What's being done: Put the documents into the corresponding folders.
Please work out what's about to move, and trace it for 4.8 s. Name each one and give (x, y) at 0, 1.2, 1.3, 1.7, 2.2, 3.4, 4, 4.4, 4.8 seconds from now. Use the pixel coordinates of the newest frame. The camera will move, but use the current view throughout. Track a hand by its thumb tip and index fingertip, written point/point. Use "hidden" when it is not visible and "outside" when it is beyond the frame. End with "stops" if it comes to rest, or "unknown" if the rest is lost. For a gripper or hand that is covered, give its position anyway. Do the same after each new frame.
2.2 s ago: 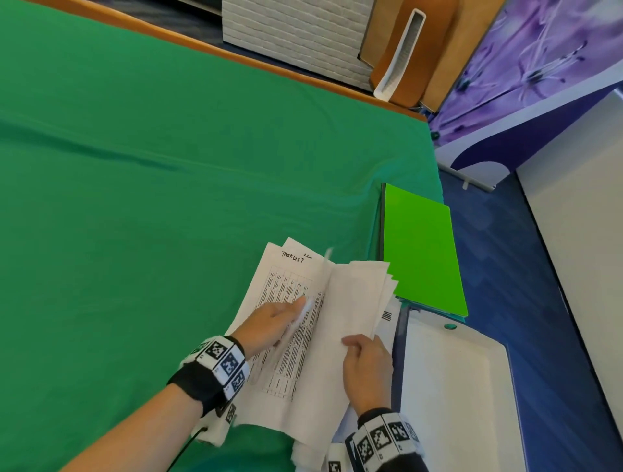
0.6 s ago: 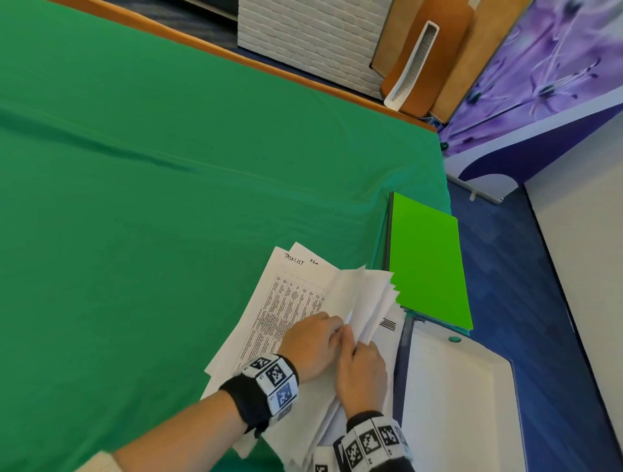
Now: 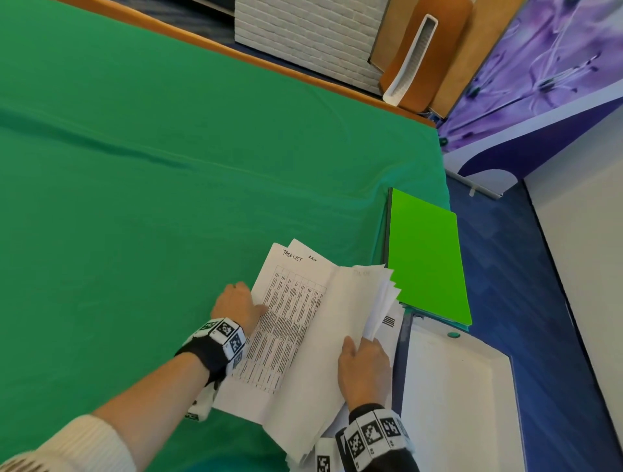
printed sheets headed Task List: hidden hidden hidden hidden (448, 329) (323, 357) stops
left hand: (267, 303)/(247, 298) (306, 317)/(316, 317) (283, 300)/(282, 299) (305, 286)/(323, 307) (327, 304)/(317, 306) (301, 328)/(298, 272) (296, 314)/(290, 307) (298, 316)/(279, 302) (303, 315)/(295, 296)
right hand: (352, 336)/(354, 342) (347, 331)/(349, 343) (350, 334)/(351, 346) (339, 317)/(349, 305) (499, 309)/(489, 319) (377, 343)/(375, 356) (374, 343)/(370, 355) (371, 342)/(366, 352) (367, 341)/(363, 354)

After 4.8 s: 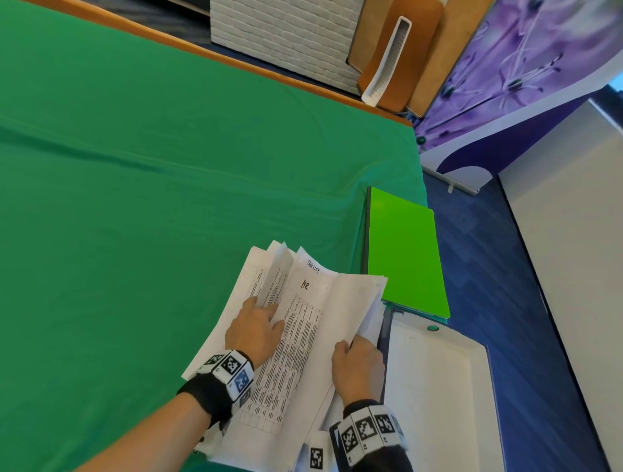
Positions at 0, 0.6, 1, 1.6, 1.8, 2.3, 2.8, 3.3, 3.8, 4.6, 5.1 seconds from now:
stack of printed documents: (290, 358) (289, 358) (290, 360) (286, 362) (284, 362) (284, 359) (295, 365) (295, 365) (303, 356) (298, 352) (298, 356)
printed sheets headed Task List: (302, 355) (319, 355) (334, 313) (361, 238) (358, 231) (314, 263) (310, 290) (298, 265) (313, 259) (304, 256) (302, 264)
left hand: (283, 316)/(275, 298) (303, 328)/(302, 338) (322, 349)/(306, 337) (327, 357)/(300, 337) (325, 356)/(299, 335) (320, 358)/(293, 327) (265, 316)/(285, 297) (303, 256)/(315, 276) (312, 295)/(306, 308) (301, 263)/(312, 287) (295, 267)/(302, 286)
right hand: (347, 339)/(343, 352) (345, 341)/(342, 356) (336, 323)/(332, 341) (366, 248)/(366, 231) (358, 235)/(359, 217) (325, 266)/(319, 249) (334, 286)/(332, 269) (302, 274)/(321, 247) (286, 309)/(295, 284) (274, 314)/(308, 305) (288, 319)/(318, 308)

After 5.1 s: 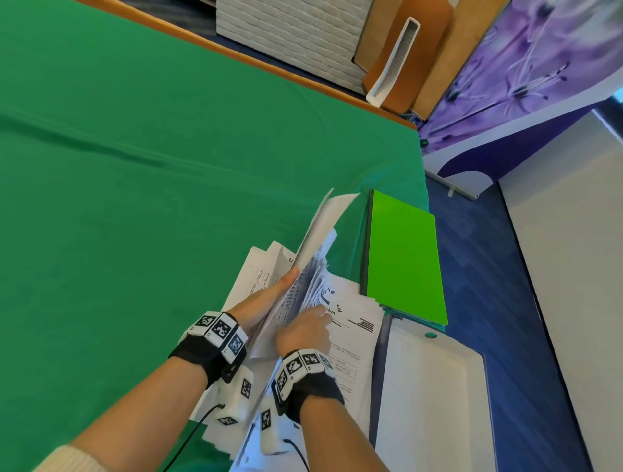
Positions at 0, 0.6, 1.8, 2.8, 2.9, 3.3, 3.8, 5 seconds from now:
stack of printed documents: (297, 362) (308, 381) (315, 394) (307, 383) (305, 378) (289, 365) (288, 363) (294, 362)
printed sheets headed Task List: (304, 268) (303, 280) (294, 287) (300, 337) (301, 343) hidden hidden hidden
left hand: (297, 271)/(303, 290) (274, 290)/(267, 291) (251, 292)/(247, 303) (260, 343)/(251, 347) (266, 350)/(258, 354) (295, 353)/(279, 338) (281, 324)/(284, 314) (266, 334)/(265, 341)
right hand: (287, 322)/(317, 312) (357, 358)/(361, 354) (376, 365)/(376, 355) (371, 360)/(371, 351) (366, 357)/(368, 348) (332, 343)/(354, 318) (308, 318)/(299, 344) (336, 350)/(323, 339)

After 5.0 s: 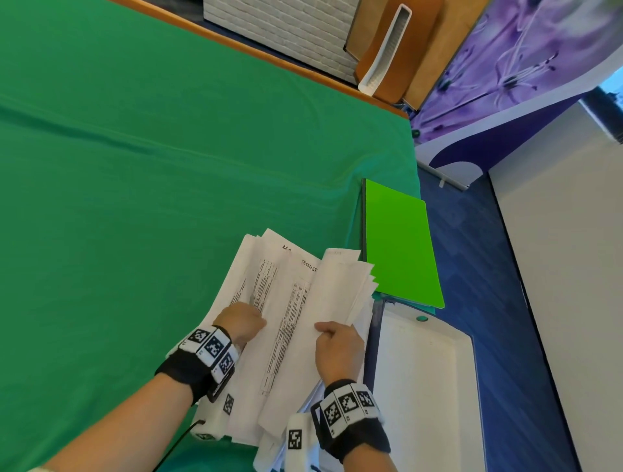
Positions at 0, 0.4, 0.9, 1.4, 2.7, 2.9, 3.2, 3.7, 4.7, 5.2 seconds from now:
left hand: (262, 319)/(260, 325) (312, 330)/(299, 341) (269, 313)/(266, 325) (314, 323)/(292, 331) (332, 338)/(313, 293) (313, 317)/(320, 323) (231, 300)/(211, 291) (235, 292)/(235, 296) (282, 303)/(285, 303) (249, 294)/(231, 281)
right hand: (330, 332)/(318, 321) (317, 309)/(322, 318) (350, 335)/(346, 335) (348, 323)/(341, 334) (338, 319)/(337, 325) (319, 321)/(334, 320) (333, 340)/(340, 330) (337, 342)/(345, 326) (333, 333)/(361, 304) (320, 332)/(349, 300)

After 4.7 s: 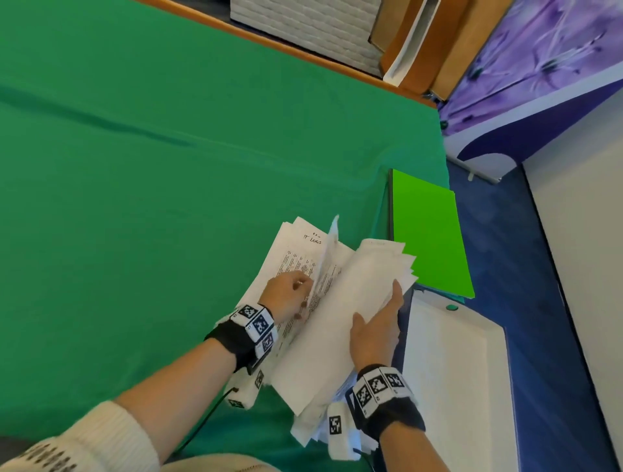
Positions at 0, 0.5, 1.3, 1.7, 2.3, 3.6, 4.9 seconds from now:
stack of printed documents: (326, 326) (321, 317) stops
left hand: (312, 283)/(314, 284) (280, 275)/(263, 263) (298, 277)/(299, 277) (337, 306)/(332, 307) (278, 271)/(273, 261) (307, 282)/(305, 282) (287, 269)/(288, 270)
right hand: (361, 312)/(388, 285) (348, 311)/(376, 282) (350, 311)/(341, 304) (345, 295)/(339, 312) (357, 310)/(345, 300) (347, 298)/(339, 303) (350, 301)/(342, 313)

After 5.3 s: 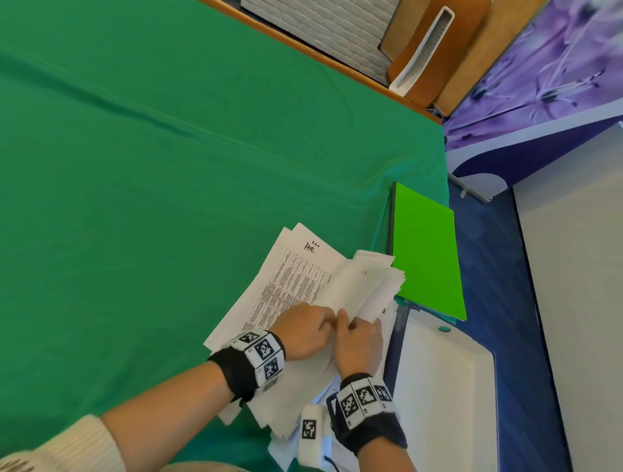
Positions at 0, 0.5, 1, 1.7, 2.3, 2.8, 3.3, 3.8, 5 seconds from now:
stack of printed documents: (311, 336) (320, 335) (317, 339) (325, 345) (325, 346) (304, 349) (302, 350) (315, 352) (319, 367)
printed table sheets marked HR: hidden hidden (285, 289) (292, 298) (294, 306) (261, 152) (376, 339) (465, 348) (514, 285)
left hand: (326, 316)/(329, 325) (268, 280)/(264, 282) (320, 298)/(314, 307) (284, 281)/(272, 287) (293, 294)/(281, 300) (229, 162)/(225, 167) (323, 312)/(318, 304) (339, 303)/(338, 268) (317, 336)/(318, 335)
right hand: (345, 309)/(345, 324) (349, 316)/(353, 322) (354, 308)/(343, 326) (344, 323)/(345, 330) (361, 306)/(339, 312) (324, 297)/(337, 274) (427, 368)/(425, 363) (509, 382)/(504, 378) (540, 336)/(539, 330)

